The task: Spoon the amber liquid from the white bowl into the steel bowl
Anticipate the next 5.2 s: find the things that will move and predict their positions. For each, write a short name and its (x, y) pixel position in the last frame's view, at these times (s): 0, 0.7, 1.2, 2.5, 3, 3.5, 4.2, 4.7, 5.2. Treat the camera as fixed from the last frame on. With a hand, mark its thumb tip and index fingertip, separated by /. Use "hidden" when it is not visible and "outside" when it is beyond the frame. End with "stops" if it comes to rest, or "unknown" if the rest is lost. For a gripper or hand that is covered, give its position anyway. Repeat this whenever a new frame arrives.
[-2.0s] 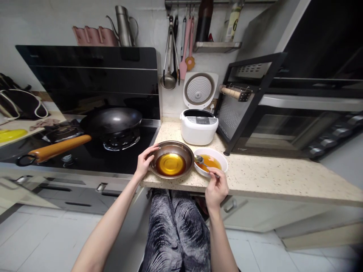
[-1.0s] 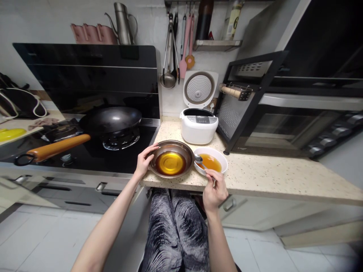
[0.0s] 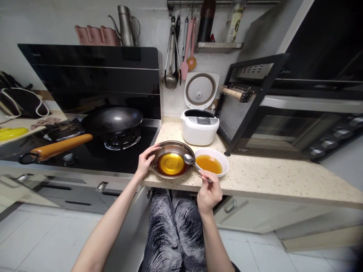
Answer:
metal spoon: (197, 167) (184, 172) (183, 171) (209, 165) (209, 168) (207, 166) (192, 169) (188, 170) (185, 170)
right hand: (204, 176)/(201, 175) (191, 175)/(187, 175) (192, 174)/(188, 174) (222, 172)/(219, 171) (215, 175)/(211, 172) (208, 177)/(203, 172) (199, 175)/(195, 174) (195, 174)/(191, 173) (194, 173)/(191, 173)

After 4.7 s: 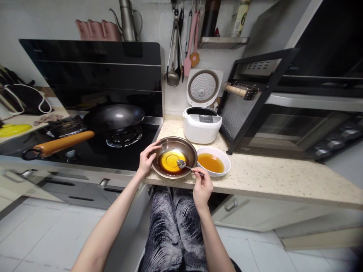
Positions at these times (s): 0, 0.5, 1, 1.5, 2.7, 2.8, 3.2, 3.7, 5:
metal spoon: (189, 168) (187, 168) (189, 166) (198, 163) (215, 163) (214, 163) (211, 165) (205, 166) (186, 169)
right hand: (197, 172)/(193, 172) (196, 172)/(192, 172) (202, 169)/(199, 170) (213, 166)/(209, 167) (218, 171)/(214, 169) (216, 172)/(213, 170) (213, 172)/(208, 170) (214, 174)/(214, 174) (195, 171)/(191, 171)

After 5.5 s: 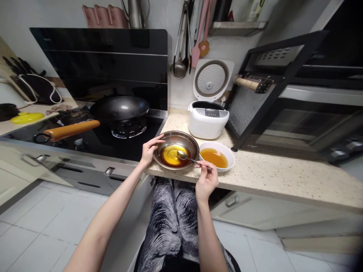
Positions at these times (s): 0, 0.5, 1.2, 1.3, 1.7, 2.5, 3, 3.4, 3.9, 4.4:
metal spoon: (192, 160) (203, 157) (219, 159) (218, 158) (215, 157) (190, 162) (188, 162) (187, 161) (188, 162) (190, 161)
right hand: (205, 165)/(201, 165) (217, 162)/(214, 162) (222, 165)/(219, 163) (218, 166)/(215, 163) (216, 168)/(208, 165) (198, 164)/(194, 165) (197, 164)/(193, 164) (196, 163)/(193, 163) (198, 163)/(194, 165) (200, 163)/(195, 166)

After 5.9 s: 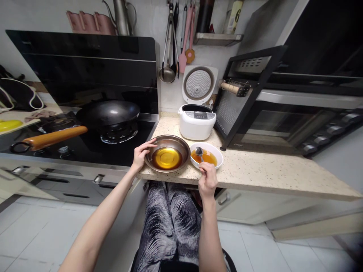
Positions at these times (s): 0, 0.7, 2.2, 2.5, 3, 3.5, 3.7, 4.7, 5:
metal spoon: (202, 159) (199, 160) (178, 164) (181, 162) (190, 160) (205, 159) (206, 160) (205, 161) (188, 161)
right hand: (203, 169)/(197, 168) (206, 171)/(201, 171) (188, 166)/(184, 169) (193, 167)/(188, 169) (202, 167)/(197, 169) (216, 168)/(211, 167) (213, 168)/(209, 167) (210, 172)/(205, 169) (199, 171)/(193, 171)

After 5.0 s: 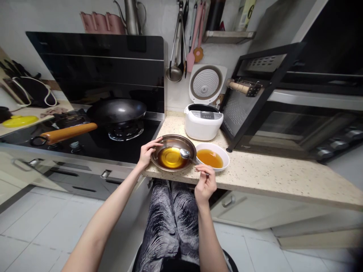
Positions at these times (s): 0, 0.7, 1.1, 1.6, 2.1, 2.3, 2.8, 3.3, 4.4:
metal spoon: (194, 161) (184, 164) (184, 165) (183, 164) (192, 161) (197, 159) (214, 159) (210, 159) (186, 163)
right hand: (204, 172)/(198, 171) (194, 168)/(189, 169) (194, 168)/(189, 169) (198, 166)/(193, 168) (206, 167)/(201, 168) (211, 168)/(206, 168) (226, 170)/(221, 168) (209, 172)/(199, 167) (194, 168)/(189, 169)

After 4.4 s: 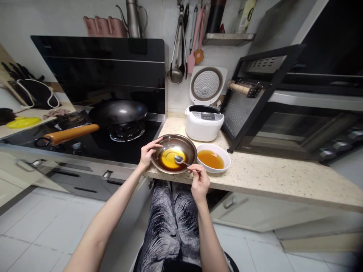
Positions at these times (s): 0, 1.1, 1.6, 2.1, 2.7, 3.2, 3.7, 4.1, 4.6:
metal spoon: (187, 164) (188, 164) (197, 161) (211, 161) (211, 162) (209, 161) (208, 162) (188, 164) (185, 165)
right hand: (194, 169)/(189, 170) (202, 169)/(197, 170) (209, 170)/(204, 170) (224, 171)/(219, 171) (211, 173)/(206, 170) (209, 176)/(199, 169) (218, 175)/(213, 174) (196, 171)/(191, 171) (192, 169)/(187, 171)

